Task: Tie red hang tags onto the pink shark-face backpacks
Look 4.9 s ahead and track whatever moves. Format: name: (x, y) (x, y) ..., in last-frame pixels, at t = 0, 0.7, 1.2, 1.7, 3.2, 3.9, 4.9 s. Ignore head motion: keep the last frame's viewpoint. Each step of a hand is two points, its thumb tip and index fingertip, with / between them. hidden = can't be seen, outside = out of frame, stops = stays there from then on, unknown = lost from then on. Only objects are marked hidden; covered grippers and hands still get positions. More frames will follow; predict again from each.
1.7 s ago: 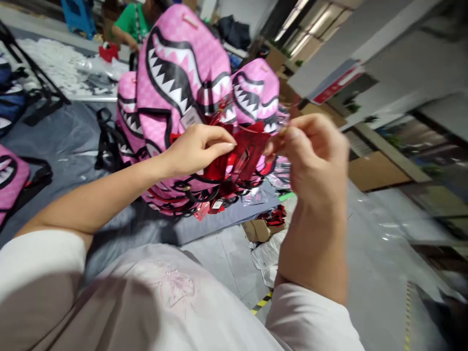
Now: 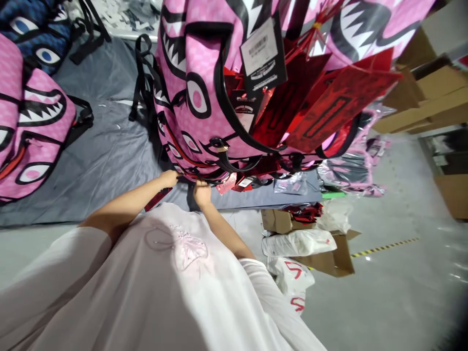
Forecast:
red translucent hang tag: (156, 199) (163, 190) (158, 188) (169, 193) (177, 198) (177, 194) (178, 193)
left hand: (177, 183)/(183, 178) (181, 178)/(184, 172) (175, 176)/(178, 173) (187, 179)/(191, 179) (190, 183)/(192, 184) (186, 180)/(188, 182) (190, 182)/(192, 184)
right hand: (198, 187)/(197, 182) (195, 177)/(195, 177) (198, 175)/(200, 178) (201, 178)/(202, 180) (194, 186)/(193, 186) (194, 184)/(193, 184) (194, 182)/(196, 182)

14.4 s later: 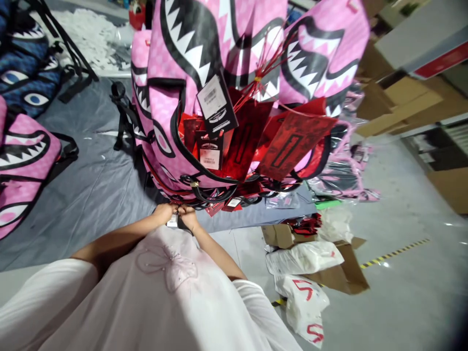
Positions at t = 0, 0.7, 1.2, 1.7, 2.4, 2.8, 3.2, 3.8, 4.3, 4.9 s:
red translucent hang tag: (292, 144) (292, 144) (292, 144) (292, 144) (292, 144) (280, 151) (303, 206) (150, 225) (153, 208) (165, 210)
left hand: (175, 211)/(177, 212) (175, 210)/(176, 212) (176, 211)/(177, 213) (177, 212)/(178, 214) (196, 184)/(196, 190) (272, 52)/(265, 14) (275, 50)/(286, 2) (149, 208)/(153, 206) (135, 196)/(145, 191) (160, 202)/(167, 202)
right hand: (181, 211)/(182, 214) (181, 211)/(182, 213) (181, 211)/(182, 213) (181, 211)/(182, 214) (266, 191)/(251, 188) (285, 94)/(277, 107) (355, 178)/(325, 173) (149, 211)/(146, 212) (168, 206)/(167, 197) (172, 204)/(171, 199)

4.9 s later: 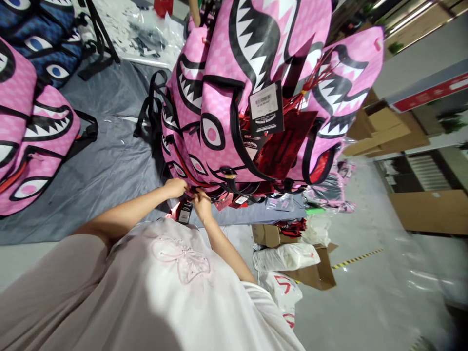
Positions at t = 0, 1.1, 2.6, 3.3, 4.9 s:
red translucent hang tag: (184, 200) (188, 199) (181, 207) stops
right hand: (195, 195)/(193, 190) (202, 197)/(199, 198) (190, 192)/(193, 195) stops

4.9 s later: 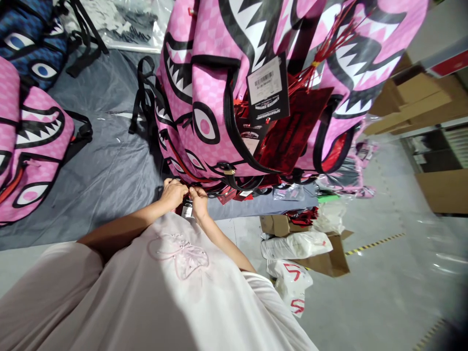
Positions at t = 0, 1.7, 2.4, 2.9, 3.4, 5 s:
red translucent hang tag: (182, 207) (183, 206) (184, 207) (186, 207) (191, 207) (279, 227)
red translucent hang tag: (294, 132) (294, 132) (294, 132) (294, 132) (294, 132) (352, 126)
left hand: (187, 190)/(188, 195) (187, 190)/(188, 194) (188, 190)/(188, 192) (189, 191)/(190, 193) (191, 192)/(192, 193) (333, 51)/(335, 20)
right hand: (191, 188)/(192, 192) (191, 187)/(191, 191) (194, 188)/(194, 192) (195, 188)/(195, 192) (198, 189)/(198, 193) (402, 113)/(381, 118)

